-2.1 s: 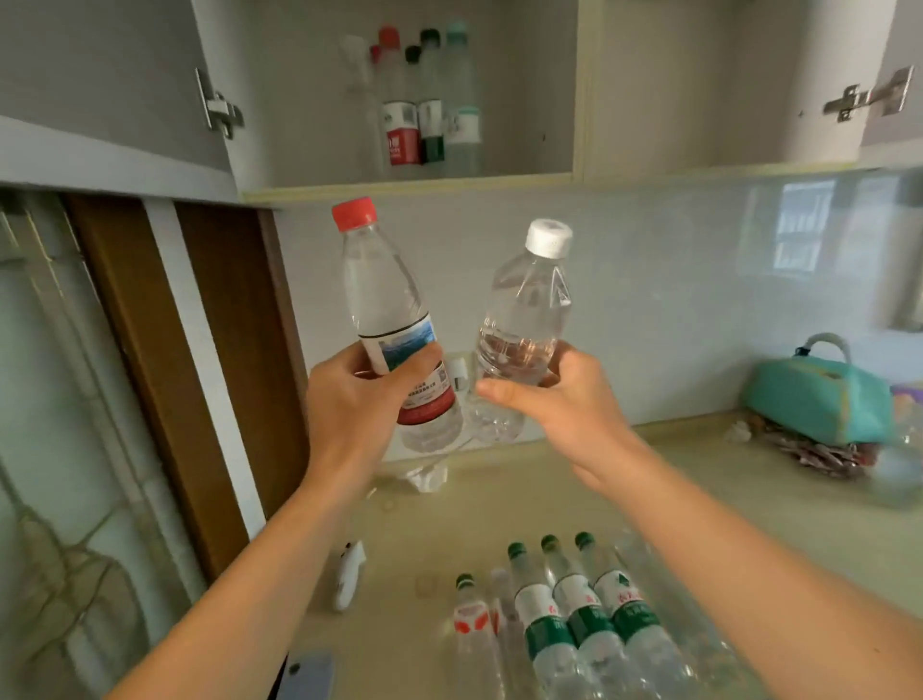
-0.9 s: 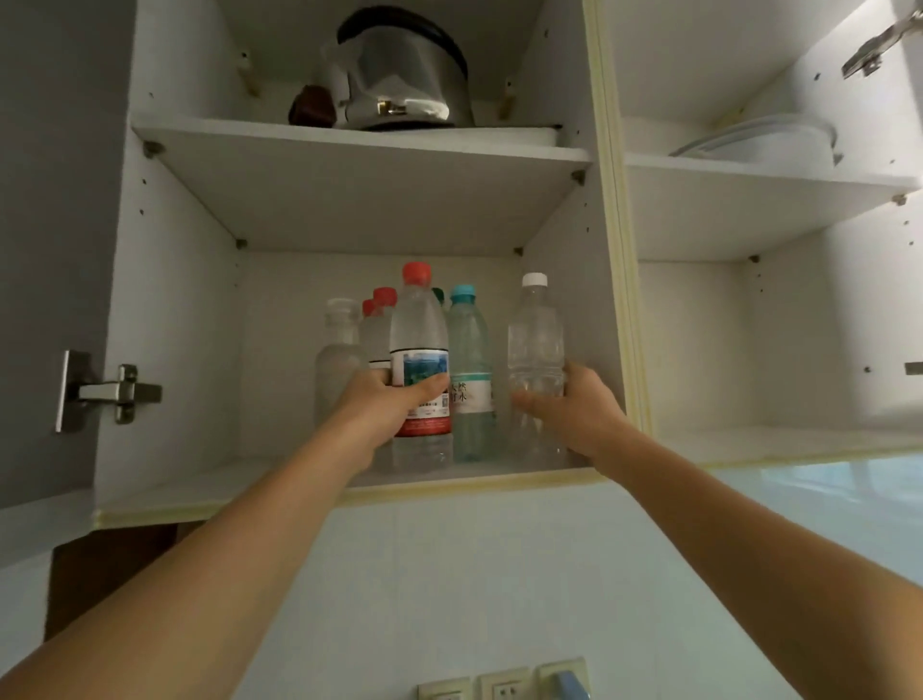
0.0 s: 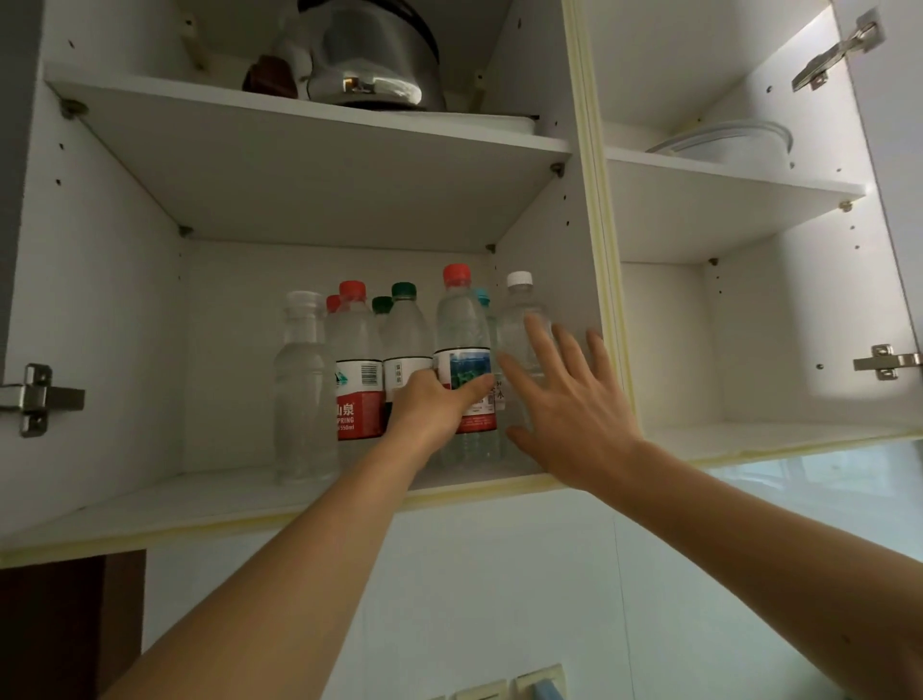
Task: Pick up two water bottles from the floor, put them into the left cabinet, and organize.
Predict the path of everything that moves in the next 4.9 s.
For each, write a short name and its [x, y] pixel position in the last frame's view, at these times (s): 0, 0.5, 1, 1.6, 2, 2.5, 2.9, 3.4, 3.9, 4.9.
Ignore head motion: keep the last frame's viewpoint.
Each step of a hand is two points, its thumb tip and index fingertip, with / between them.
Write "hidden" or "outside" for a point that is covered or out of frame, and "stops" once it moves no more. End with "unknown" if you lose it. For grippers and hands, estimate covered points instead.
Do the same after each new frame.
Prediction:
clear unlabeled wide-neck bottle: [304, 390] [304, 390] [298, 384] [201, 393] [196, 392] [199, 394] [198, 396] [202, 394] [199, 400] [194, 397]
red-capped bottle with red and white label: [356, 378] [356, 378] [355, 385] [331, 379] [295, 380] [267, 380] [259, 384] [260, 387] [255, 387] [246, 391]
left hand: [490, 370]/[470, 381] [420, 336]/[351, 299] [335, 402]/[254, 319] [234, 412]/[191, 345] [235, 410]/[190, 345] [223, 412]/[193, 365] [225, 417]/[193, 375] [208, 452]/[218, 336] [208, 444]/[209, 348] [201, 439]/[209, 346]
right hand: [503, 429]/[503, 348] [471, 405]/[470, 354] [318, 349]/[334, 281] [308, 362]/[350, 312] [281, 396]/[306, 386] [246, 407]/[269, 395] [245, 411]/[266, 394] [274, 403]/[262, 318] [267, 428]/[247, 329] [263, 425]/[244, 340]

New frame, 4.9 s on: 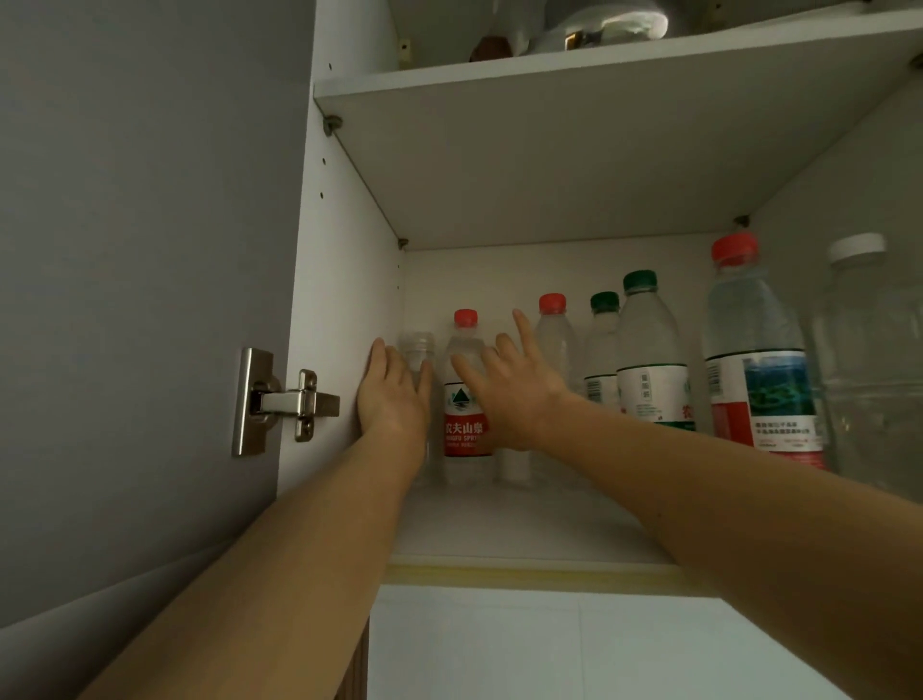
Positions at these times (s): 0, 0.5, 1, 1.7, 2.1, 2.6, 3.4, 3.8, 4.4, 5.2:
red-capped bottle with landscape label: [759, 378] [759, 378] [766, 381] [622, 382] [459, 387] [411, 387] stops
red-capped bottle with red and white label: [466, 400] [495, 381] stops
unlabeled red-capped bottle: [558, 372] [558, 372] [558, 372] [558, 372] [558, 372] [558, 372] [568, 391] [564, 390] [558, 388] [523, 393]
green-capped bottle with green label: [603, 375] [603, 375] [603, 375] [603, 375] [603, 375] [603, 375] [603, 375] [603, 375] [603, 375] [581, 393]
green-capped bottle with green label: [652, 378] [652, 378] [652, 378] [652, 378] [652, 378] [652, 378] [692, 377] [852, 367] [867, 362] [867, 362]
left hand: [421, 447]/[426, 352] [469, 393]/[456, 353] [800, 336]/[711, 301] [680, 408]/[612, 358] [494, 428]/[456, 382] [516, 399]/[455, 297] [575, 400]/[516, 334] [590, 388]/[528, 326] [580, 396]/[526, 341] [532, 413]/[536, 333]
right hand: [478, 437]/[459, 345] [631, 338]/[635, 265] [825, 382]/outside [864, 431]/outside [860, 432]/outside [787, 423]/[863, 298] [664, 402]/[704, 310] [789, 392]/[916, 248] [588, 394]/[599, 336] [560, 413]/[595, 371]

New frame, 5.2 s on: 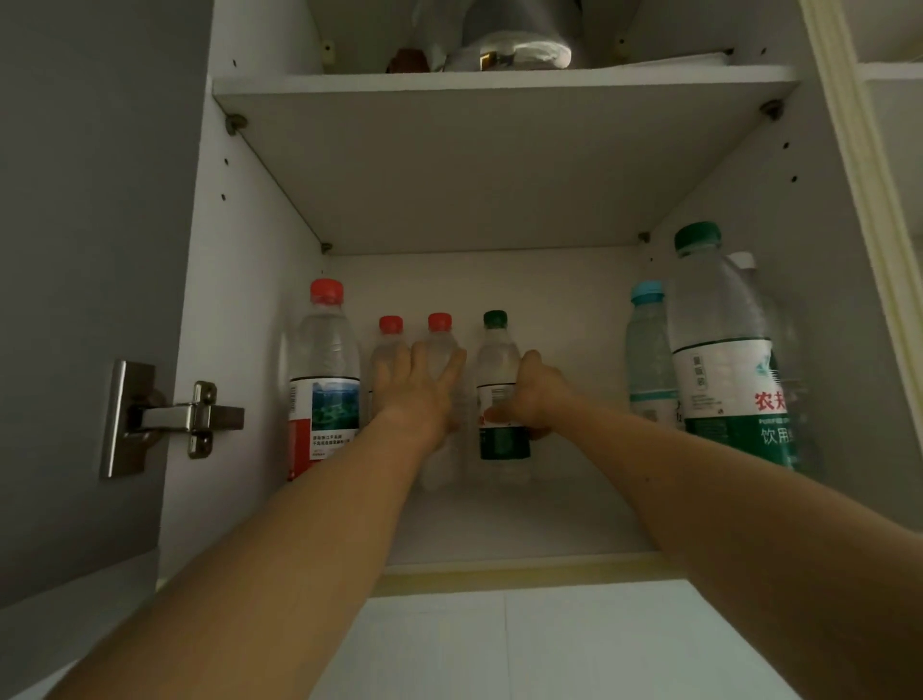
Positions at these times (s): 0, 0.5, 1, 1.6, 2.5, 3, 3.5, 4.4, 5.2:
green-capped bottle with green label: [725, 368] [725, 368] [725, 368] [725, 368] [639, 383] [568, 390] [545, 395] stops
pale blue bottle with blue cap: [653, 375] [653, 375] [653, 375] [653, 375] [653, 375] [653, 375] [624, 393] [595, 396] [589, 403]
left hand: [455, 419]/[459, 341] [457, 448]/[455, 345] [449, 451]/[443, 340] [457, 363]/[457, 323] [668, 376]/[611, 327] [597, 391]/[568, 351] [569, 394]/[539, 358] [541, 446]/[547, 330] [551, 443]/[542, 345]
right hand: [480, 418]/[515, 376] [479, 436]/[511, 380] [477, 444]/[507, 381] [526, 325]/[529, 274] [632, 417]/[672, 338] [595, 296]/[648, 216] [597, 413]/[630, 363] [588, 447]/[607, 380] [584, 450]/[599, 406]

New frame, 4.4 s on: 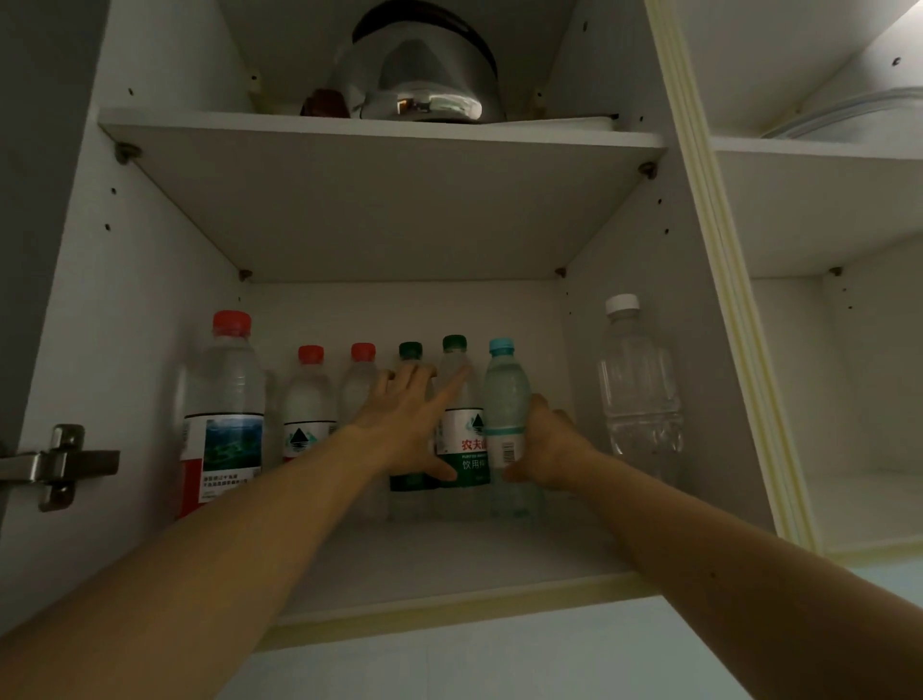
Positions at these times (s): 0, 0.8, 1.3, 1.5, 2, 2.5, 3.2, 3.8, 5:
clear white-capped bottle: [639, 398] [639, 398] [639, 398] [639, 398] [653, 398] [589, 419] [555, 422] [552, 433] hidden
left hand: [458, 476]/[464, 361] [469, 472]/[462, 375] [462, 469]/[458, 373] [459, 460]/[453, 374] [470, 460]/[427, 403] [433, 481]/[405, 472] [419, 465]/[392, 455] [411, 482]/[376, 475] unknown
right hand: [501, 476]/[523, 409] [501, 479]/[517, 434] [501, 455]/[519, 412] [499, 414]/[500, 366] [620, 455]/[632, 348] [562, 451]/[594, 407] [542, 459]/[561, 439] [533, 434]/[539, 406] unknown

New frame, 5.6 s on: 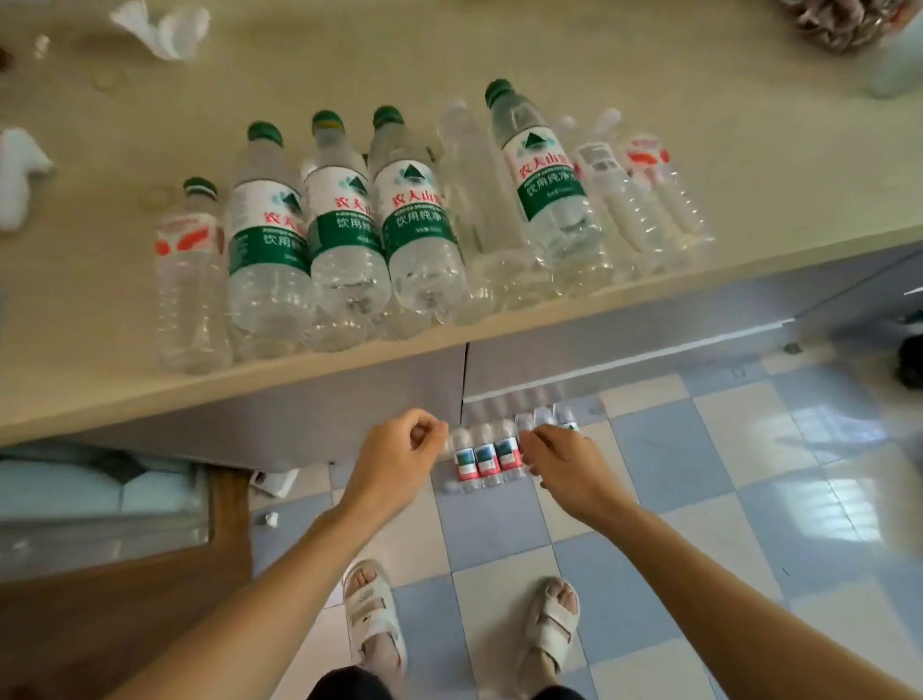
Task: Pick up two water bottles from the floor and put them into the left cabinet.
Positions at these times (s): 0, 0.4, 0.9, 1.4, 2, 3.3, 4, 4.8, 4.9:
red-capped bottle with landscape label: [466, 460] [466, 460] [466, 460] [464, 460] [453, 510] [448, 505] [450, 519] [446, 492] [448, 479]
red-capped bottle with landscape label: [487, 456] [487, 456] [487, 456] [484, 455] [473, 508] [472, 500] [480, 506] [488, 486] [491, 477]
left hand: [443, 425]/[442, 440] [480, 455]/[475, 464] [474, 474]/[455, 464] [475, 472]/[459, 455] [465, 526]/[451, 509] [449, 503]/[451, 489] [459, 536]/[450, 506] [467, 504]/[447, 483] [470, 493]/[449, 471]
right hand: [529, 434]/[532, 465] [556, 472]/[549, 485] [506, 499]/[507, 486] [487, 473]/[488, 452] [469, 524]/[477, 507] [471, 498]/[469, 486] [476, 526]/[484, 493] [475, 503]/[484, 472] [478, 496]/[486, 464]

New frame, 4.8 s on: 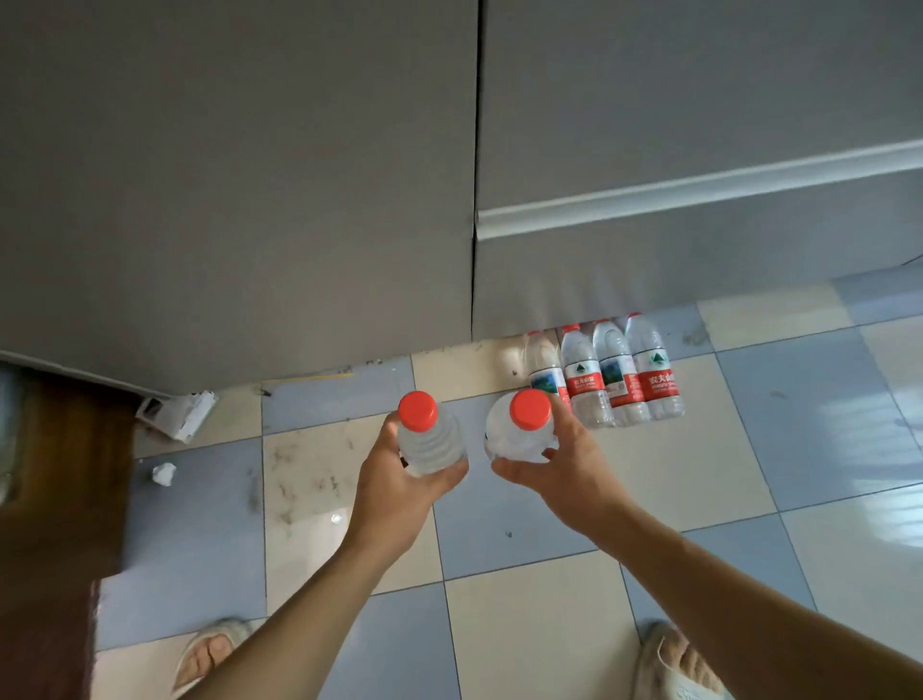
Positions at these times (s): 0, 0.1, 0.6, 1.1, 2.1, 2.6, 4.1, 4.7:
red-capped bottle with landscape label: [428, 436] [430, 403] hidden hidden hidden hidden hidden hidden
red-capped bottle with landscape label: [521, 429] [534, 401] hidden hidden hidden hidden hidden hidden
left hand: [472, 464]/[432, 419] [479, 437]/[434, 386] unknown
right hand: [490, 465]/[512, 401] [497, 445]/[520, 374] unknown

